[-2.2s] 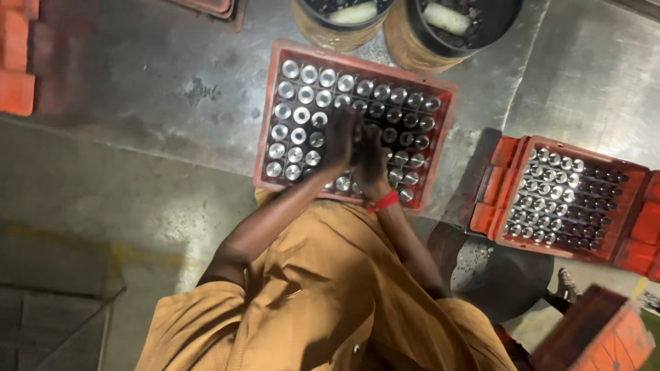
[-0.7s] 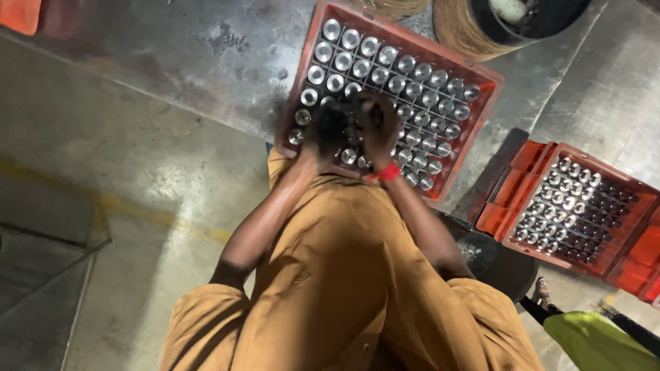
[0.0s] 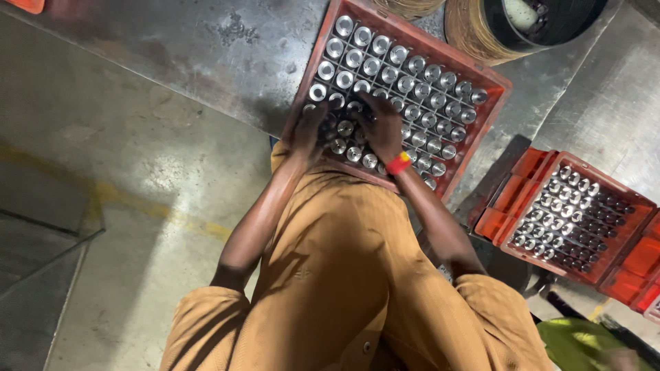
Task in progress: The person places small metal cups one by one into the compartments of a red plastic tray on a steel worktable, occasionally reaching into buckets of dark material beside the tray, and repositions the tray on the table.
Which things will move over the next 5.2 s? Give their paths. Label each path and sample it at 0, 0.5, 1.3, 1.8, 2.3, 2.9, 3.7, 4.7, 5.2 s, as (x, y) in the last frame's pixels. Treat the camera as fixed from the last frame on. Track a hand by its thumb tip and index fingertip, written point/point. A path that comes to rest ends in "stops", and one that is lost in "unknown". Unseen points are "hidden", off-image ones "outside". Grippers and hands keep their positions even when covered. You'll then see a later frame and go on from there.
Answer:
handful of small dark caps: (325, 128) (339, 125) (358, 134) (349, 132) (365, 136) (375, 136) (370, 134) (383, 140) (375, 138)
left hand: (324, 107)/(331, 110) (337, 108)/(351, 110) (362, 115)/(370, 116) (354, 112)/(358, 116) (370, 114)/(374, 116) (379, 120)/(384, 117) (378, 119)/(383, 121) (394, 130)/(399, 127) (388, 121)/(390, 127)
right hand: (361, 111)/(363, 102) (380, 125)/(385, 116) (387, 130)/(391, 122) (387, 130)/(387, 117) (404, 136)/(408, 128) (404, 138)/(409, 128) (422, 144)/(425, 133) (429, 153)/(437, 137) (453, 160)/(456, 148)

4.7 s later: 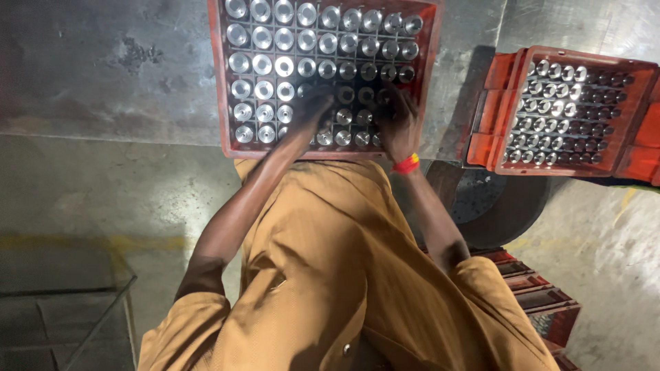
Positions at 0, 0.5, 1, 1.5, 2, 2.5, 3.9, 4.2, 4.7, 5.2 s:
handful of small dark caps: (327, 113) (317, 114) (319, 115) (343, 123) (328, 117) (336, 118) hidden hidden hidden hidden
left hand: (332, 99)/(338, 93) (322, 93)/(328, 97) (320, 94)/(326, 98) (349, 100)/(356, 105) (326, 94)/(335, 107) (341, 101)/(353, 107) (332, 108)/(335, 109) (328, 109)/(331, 113) (301, 104)/(310, 105) (286, 104)/(294, 107)
right hand: (378, 109)/(379, 89) (405, 107)/(403, 94) (403, 101)/(400, 89) (382, 130)/(381, 115) (397, 122)/(401, 108) (384, 127)/(386, 116) (365, 124)/(363, 107) (355, 121)/(352, 114) (349, 125)/(343, 113) (339, 126)/(332, 113)

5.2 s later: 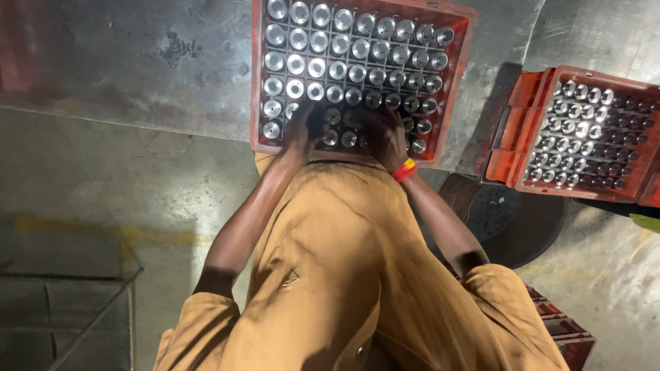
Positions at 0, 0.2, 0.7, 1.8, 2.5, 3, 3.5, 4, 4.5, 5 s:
left hand: (315, 103)/(322, 107) (313, 105)/(319, 108) (331, 121)/(331, 112) (279, 111)/(282, 104) (272, 117)/(278, 121) (249, 112)/(247, 107) (248, 102)/(232, 92) (245, 102)/(236, 95) (249, 103)/(240, 95) (250, 103)/(241, 94)
right hand: (365, 129)/(360, 115) (358, 131)/(348, 116) (344, 120)/(342, 115) (330, 121)/(321, 112) (316, 123)/(305, 108) (303, 114)/(292, 100) unknown

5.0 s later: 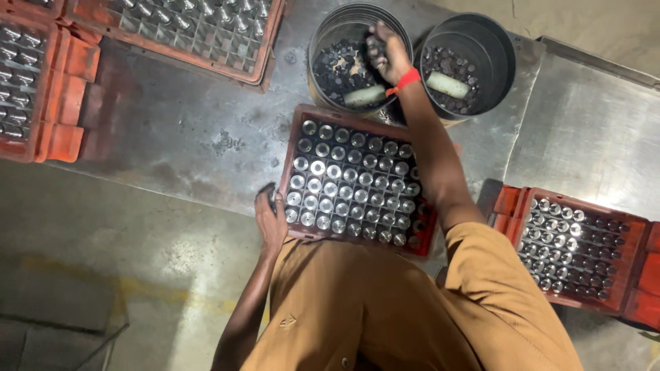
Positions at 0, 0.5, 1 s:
handful of small dark caps: (376, 52) (382, 59) (371, 145)
right hand: (373, 13)/(364, 19) (385, 20)/(380, 16) (380, 120)/(369, 128)

